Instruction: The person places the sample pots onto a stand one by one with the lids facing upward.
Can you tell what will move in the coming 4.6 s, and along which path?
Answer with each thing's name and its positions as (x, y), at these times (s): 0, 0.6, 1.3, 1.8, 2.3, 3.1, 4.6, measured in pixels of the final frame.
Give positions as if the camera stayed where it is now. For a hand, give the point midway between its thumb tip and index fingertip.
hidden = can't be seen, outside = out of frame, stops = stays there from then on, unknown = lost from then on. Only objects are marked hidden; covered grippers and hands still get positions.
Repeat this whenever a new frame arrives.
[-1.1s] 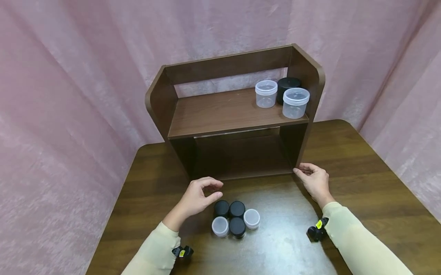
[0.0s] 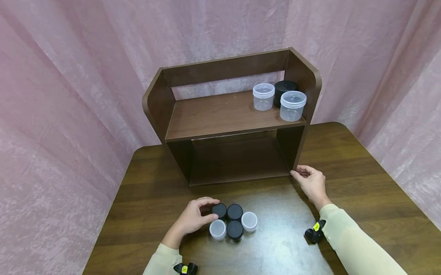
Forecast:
small black sample pot: (219, 211) (217, 209) (213, 207) (212, 206) (213, 198) (221, 177) (250, 129)
left hand: (217, 209) (215, 207) (210, 205) (209, 203) (210, 196) (216, 176) (246, 128)

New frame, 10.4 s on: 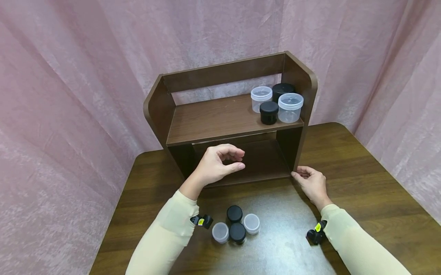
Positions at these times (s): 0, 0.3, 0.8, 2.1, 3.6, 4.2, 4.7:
small black sample pot: (235, 214) (235, 214) (235, 214) (234, 208) (230, 200) (228, 194) (229, 192)
left hand: (242, 161) (236, 174) (231, 201) (231, 205) (228, 197) (227, 191) (228, 188)

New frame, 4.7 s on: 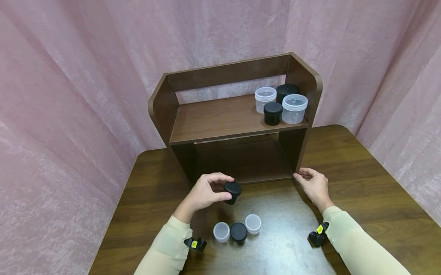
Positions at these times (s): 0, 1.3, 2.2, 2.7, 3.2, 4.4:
small black sample pot: (232, 192) (231, 159) (234, 121) (242, 108) (243, 104) (247, 104)
left hand: (231, 188) (227, 158) (230, 119) (240, 103) (241, 99) (243, 101)

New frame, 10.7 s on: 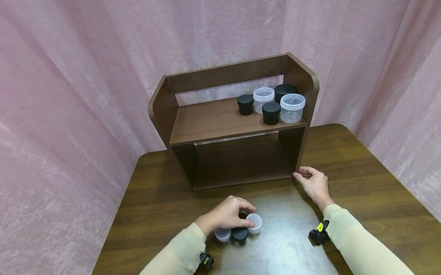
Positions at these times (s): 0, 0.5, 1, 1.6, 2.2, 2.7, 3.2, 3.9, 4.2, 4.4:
small translucent sample pot: (254, 223) (253, 224) (254, 223) (253, 219) (251, 212) (249, 209) (246, 202) (239, 192) (233, 184) (228, 180)
left hand: (253, 218) (253, 220) (255, 221) (254, 216) (252, 210) (251, 206) (247, 199) (239, 189) (232, 181) (228, 176)

